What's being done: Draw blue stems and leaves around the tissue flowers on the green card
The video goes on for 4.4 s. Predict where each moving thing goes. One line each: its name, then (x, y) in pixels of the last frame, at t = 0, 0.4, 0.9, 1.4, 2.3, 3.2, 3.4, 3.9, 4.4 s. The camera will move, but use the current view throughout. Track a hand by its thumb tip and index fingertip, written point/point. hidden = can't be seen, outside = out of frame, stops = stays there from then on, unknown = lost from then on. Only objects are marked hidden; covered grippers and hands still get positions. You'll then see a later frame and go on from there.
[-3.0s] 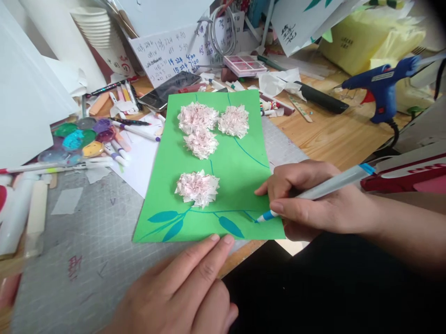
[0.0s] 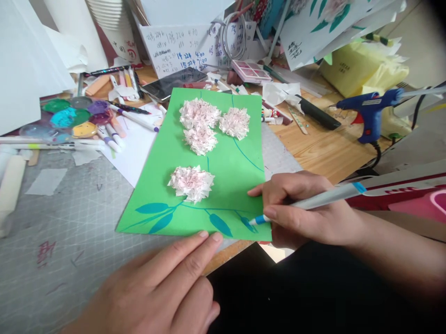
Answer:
white and blue marker pen: (309, 203) (309, 203) (310, 200) (316, 202) (318, 203) (319, 206) (315, 206) (311, 201) (310, 216)
left hand: (210, 288)/(203, 296) (211, 289)/(202, 296) (209, 290)/(200, 302) (209, 289)/(204, 297) (210, 290)/(207, 294) (208, 291)/(209, 290) (208, 290)/(207, 294) (205, 293)/(204, 296) outside/(205, 326)
right hand: (264, 209)/(289, 222) (262, 209)/(285, 222) (264, 206)/(290, 219) (271, 211)/(298, 225) (271, 211)/(299, 224) (272, 215)/(303, 227) (268, 215)/(295, 226) (267, 211)/(292, 224) (279, 215)/(257, 195)

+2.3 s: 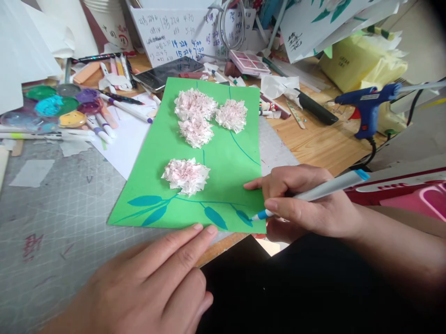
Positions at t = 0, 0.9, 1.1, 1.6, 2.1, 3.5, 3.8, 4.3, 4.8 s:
white and blue marker pen: (312, 195) (312, 198) (309, 197) (305, 193) (304, 208) (220, 180) (223, 190) (237, 187) (236, 183)
green card with tissue flowers: (203, 152) (203, 152) (203, 152) (203, 152) (196, 158) (161, 158) stops
left hand: (203, 282)/(200, 286) (201, 283)/(202, 282) (201, 281)/(200, 286) (197, 284)/(197, 288) (201, 325)/(196, 316) (213, 291)/(200, 271) (196, 289)/(211, 277) (182, 285)/(203, 303) (179, 293)/(200, 314)
right hand: (265, 203)/(293, 216) (266, 208)/(296, 219) (262, 207)/(288, 218) (261, 203)/(285, 216) (274, 208)/(252, 188) (187, 204)/(197, 204) (189, 214)/(199, 212) (205, 212)/(216, 211) (204, 210)/(213, 212)

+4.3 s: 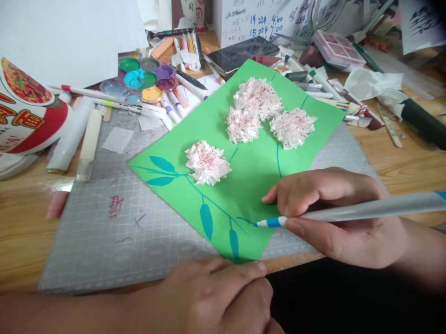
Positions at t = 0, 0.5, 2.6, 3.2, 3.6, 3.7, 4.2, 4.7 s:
white and blue marker pen: (352, 212) (352, 207) (355, 213) (367, 213) (352, 216) (353, 218) (360, 215) (366, 210)
left hand: (261, 300)/(265, 318) (253, 305)/(260, 328) unknown
right hand: (284, 225)/(310, 232) (284, 222)/(304, 231) (288, 222)/(314, 235) (294, 226)/(328, 241) (282, 224)/(302, 235) (285, 227)/(310, 240) (292, 228)/(326, 240) (295, 227)/(330, 242)

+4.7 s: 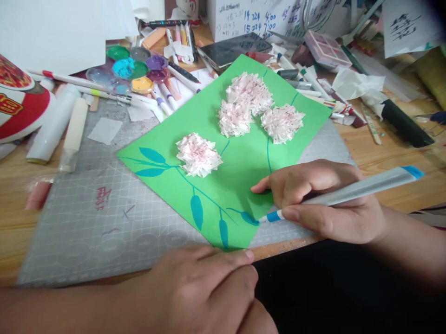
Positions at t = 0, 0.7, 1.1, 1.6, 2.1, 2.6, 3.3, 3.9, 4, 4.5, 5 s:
white and blue marker pen: (341, 195) (379, 163) (328, 203) (259, 174) (284, 171) (286, 162) (298, 160) (282, 170) (290, 167) (279, 172) (284, 168)
left hand: (263, 306)/(241, 298) (261, 316)/(260, 305) (266, 322)/(261, 283) (257, 295)/(261, 268) (264, 304)/(265, 271) (251, 286)/(254, 288) (250, 294)/(243, 301) (259, 304)/(246, 289) (259, 307)/(245, 294) (250, 293)/(245, 297) (247, 295)/(244, 301)
right hand: (280, 214)/(310, 226) (334, 155)/(335, 179) (267, 205)/(293, 214) (215, 182)/(239, 187) (238, 174)/(261, 184) (240, 165)/(263, 175) (249, 164)/(275, 176) (242, 172)/(267, 182) (242, 173)/(267, 183) (234, 178)/(260, 184) (240, 172)/(265, 181)

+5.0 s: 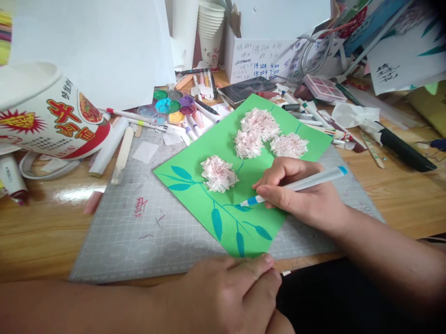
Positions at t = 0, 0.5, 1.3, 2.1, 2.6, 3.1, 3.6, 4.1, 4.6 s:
white and blue marker pen: (294, 187) (298, 189) (290, 189) (305, 185) (299, 187) (302, 190) (306, 187) (305, 184) (306, 188)
left hand: (266, 302)/(263, 313) (263, 296)/(262, 311) (281, 309)/(273, 294) (265, 292)/(264, 309) (267, 297)/(262, 312) (265, 299)/(266, 312) (264, 293)/(266, 312) (266, 295)/(265, 310) (266, 299)/(265, 312)
right hand: (257, 189)/(278, 197) (260, 189)/(281, 199) (254, 193)/(273, 199) (265, 187)/(286, 200) (261, 188)/(283, 201) (262, 192)/(286, 205) (265, 190)/(292, 202) (266, 187)/(288, 199) (268, 190)/(293, 202)

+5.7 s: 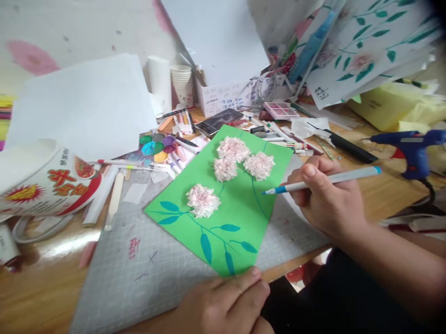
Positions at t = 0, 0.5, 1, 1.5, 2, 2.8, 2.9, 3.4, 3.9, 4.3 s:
white and blue marker pen: (323, 181) (314, 213) (323, 205) (283, 244) (356, 211) (298, 195) (297, 196) (302, 198) (303, 196) (309, 198)
green card with tissue flowers: (224, 191) (224, 191) (224, 191) (224, 191) (220, 203) (215, 195) stops
left hand: (258, 313)/(256, 324) (245, 314)/(256, 313) (232, 268)/(233, 272) (253, 297)/(247, 289) (281, 297)/(277, 291) (237, 247)/(239, 264) (234, 243)/(239, 263) (238, 249)/(241, 268) (238, 250)/(241, 268) (235, 251)/(232, 275)
right hand: (296, 172)/(304, 189) (278, 208)/(290, 212) (288, 200)/(279, 191) (275, 248)/(264, 235) (329, 205)/(301, 209) (271, 196)/(277, 199) (269, 196)/(275, 199) (274, 200)/(277, 202) (274, 199)/(276, 201) (282, 198)/(285, 207)

